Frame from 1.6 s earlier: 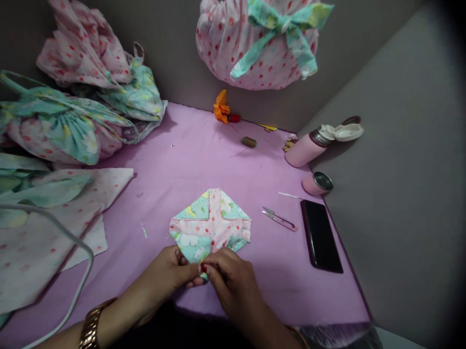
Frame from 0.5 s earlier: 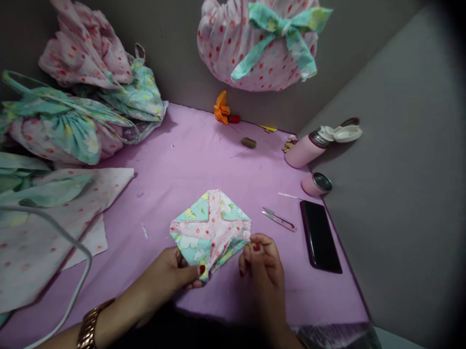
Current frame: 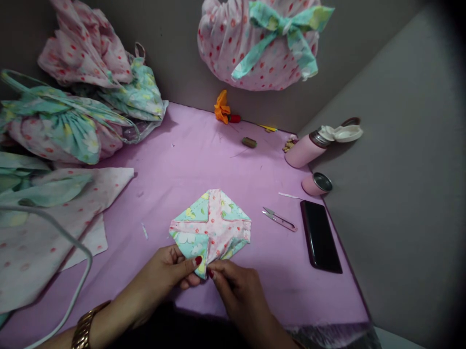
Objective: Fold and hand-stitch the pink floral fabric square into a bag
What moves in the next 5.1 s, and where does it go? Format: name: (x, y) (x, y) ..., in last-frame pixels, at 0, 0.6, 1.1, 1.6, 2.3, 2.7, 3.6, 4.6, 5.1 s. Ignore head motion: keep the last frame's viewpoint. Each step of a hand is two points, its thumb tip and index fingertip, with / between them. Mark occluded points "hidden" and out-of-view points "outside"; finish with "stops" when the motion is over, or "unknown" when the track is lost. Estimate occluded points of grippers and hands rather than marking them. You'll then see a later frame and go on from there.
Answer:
pink and mint floral fabric square: (210, 231) (211, 230) (211, 230) (211, 229) (211, 229) (211, 230) (212, 230) (204, 239) (212, 246)
sewing needle with thread: (208, 268) (207, 267) (206, 265) (205, 263) (206, 262) (205, 263) (239, 250) (246, 242) hidden
left hand: (207, 260)/(205, 267) (207, 257)/(206, 266) (205, 260)/(204, 269) (207, 260)/(207, 267) (206, 254)/(205, 266) (209, 259)/(207, 268) (201, 258)/(199, 272) (195, 259)/(195, 270) (191, 246)/(182, 260)
right hand: (215, 274)/(202, 276) (213, 273)/(199, 276) (210, 269)/(205, 276) (209, 265)/(204, 275) (211, 266)/(202, 274) (210, 264)/(206, 274) (242, 251)/(242, 250) (249, 247)/(253, 239) (251, 228)/(250, 219)

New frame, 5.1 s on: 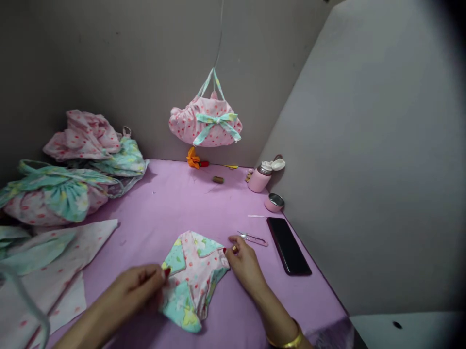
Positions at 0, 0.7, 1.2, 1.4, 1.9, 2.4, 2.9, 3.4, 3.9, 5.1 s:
pink and mint floral fabric square: (194, 274) (202, 249) (199, 248) (199, 248) (199, 249) (200, 253) (200, 251) (199, 248) (200, 249) (200, 253)
sewing needle with thread: hidden hidden hidden hidden hidden (220, 280) (214, 268) (210, 275) hidden (227, 250)
left hand: (175, 274)/(168, 293) (188, 254)/(190, 230) (195, 266)/(203, 243) (194, 264)/(203, 242) (184, 275)/(189, 256) (213, 283)/(213, 279) (212, 273)/(209, 270) (206, 265)/(211, 266) (212, 265)/(214, 273) (215, 273)/(215, 272)
right hand: (227, 250)/(226, 242) (214, 226)/(212, 213) (219, 224)/(216, 217) (218, 226)/(215, 219) (212, 266)/(213, 254) (226, 276)/(223, 284) (219, 267)/(214, 271) (215, 273)/(212, 279) (217, 277)/(215, 284) (228, 248)/(228, 253)

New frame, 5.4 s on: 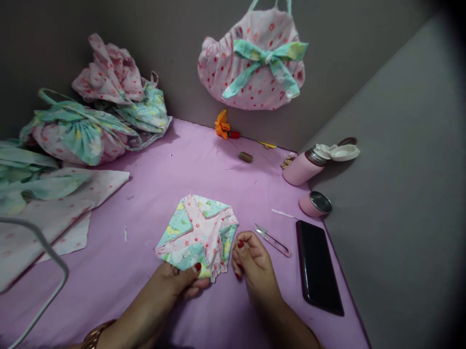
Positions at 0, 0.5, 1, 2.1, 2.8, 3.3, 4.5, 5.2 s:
sewing needle with thread: (237, 242) (207, 270) (207, 270) (207, 271) (209, 267) (206, 266) (230, 251) (200, 273)
left hand: (206, 263)/(208, 259) (201, 261)/(207, 263) (203, 259)/(210, 266) (205, 261)/(213, 262) (204, 259)/(211, 263) (206, 266)/(211, 265) (199, 259)/(206, 262) (195, 259)/(201, 273)
right hand: (238, 241)/(236, 247) (213, 275)/(206, 280) (214, 276)/(206, 280) (212, 273)/(206, 279) (215, 274)/(206, 269) (216, 270)/(206, 267) (232, 252)/(229, 256) (210, 277)/(198, 279)

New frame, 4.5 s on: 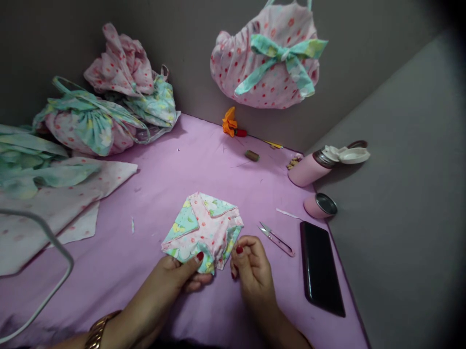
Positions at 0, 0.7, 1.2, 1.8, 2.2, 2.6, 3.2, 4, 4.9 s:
sewing needle with thread: (237, 246) (207, 266) (207, 265) (206, 264) (205, 264) (206, 265) (205, 266) (200, 271) (231, 249)
left hand: (206, 253)/(212, 256) (203, 253)/(208, 266) (204, 256)/(209, 267) (206, 260)/(208, 267) (205, 261)/(212, 260) (203, 256)/(212, 264) (205, 264)/(209, 269) (207, 266)/(209, 272) (203, 257)/(209, 272)
right hand: (239, 247)/(236, 251) (216, 271)/(204, 272) (215, 270)/(204, 272) (213, 270)/(207, 277) (212, 266)/(206, 272) (213, 268)/(205, 273) (211, 267)/(205, 273) (208, 270)/(202, 265) (233, 249)/(231, 255)

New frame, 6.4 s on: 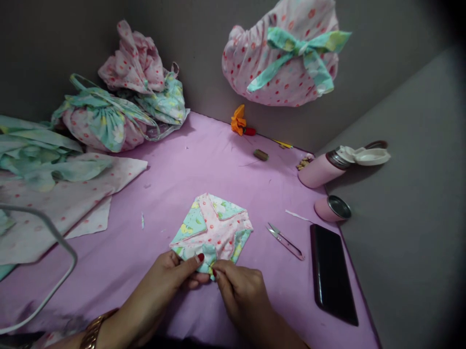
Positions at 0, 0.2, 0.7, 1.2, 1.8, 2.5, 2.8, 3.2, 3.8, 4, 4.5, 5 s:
sewing needle with thread: (213, 269) (212, 268) (210, 268) (212, 267) (212, 266) (213, 264) (212, 265) (217, 264) (206, 272) (208, 272) (228, 257) (225, 257)
left hand: (207, 252)/(213, 267) (208, 254)/(214, 267) (210, 265)/(213, 275) (209, 256)/(217, 265) (211, 258)/(215, 270) (209, 258)/(216, 265) (210, 258)/(216, 268) (212, 263)/(215, 275) (214, 265)/(220, 271) (216, 266)/(219, 276) (213, 260)/(222, 260) (211, 259)/(217, 263)
right hand: (221, 274)/(210, 275) (220, 274)/(210, 273) (217, 272)/(210, 276) (217, 269)/(211, 276) (217, 267)/(211, 274) (219, 268)/(211, 274) (219, 269)/(211, 269) (222, 266)/(213, 266) (212, 273)/(206, 273) (213, 278)/(206, 284) (234, 258)/(227, 260) (230, 261)/(224, 260)

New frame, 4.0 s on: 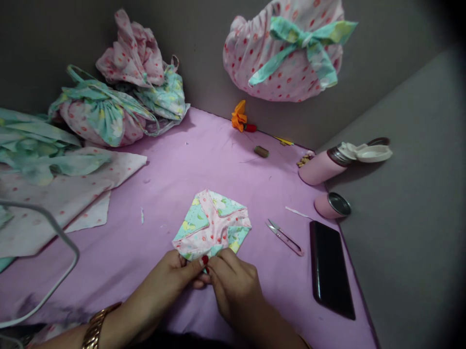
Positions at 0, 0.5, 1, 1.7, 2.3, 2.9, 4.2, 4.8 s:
sewing needle with thread: (208, 267) (227, 252) (224, 252) (208, 267) (207, 267) (207, 263) (210, 261) (208, 266)
left hand: (216, 260)/(219, 270) (213, 254)/(221, 255) (210, 253)/(216, 258) (204, 250)/(211, 262) (206, 262)/(210, 266) (208, 254)/(217, 253) (214, 262)/(214, 267) (211, 263)/(211, 271)
right hand: (213, 272)/(206, 279) (234, 252)/(226, 255) (229, 255)/(224, 254) (216, 269)/(207, 271) (214, 268)/(207, 273) (214, 266)/(207, 270) (214, 264)/(213, 262) (216, 265)/(209, 265)

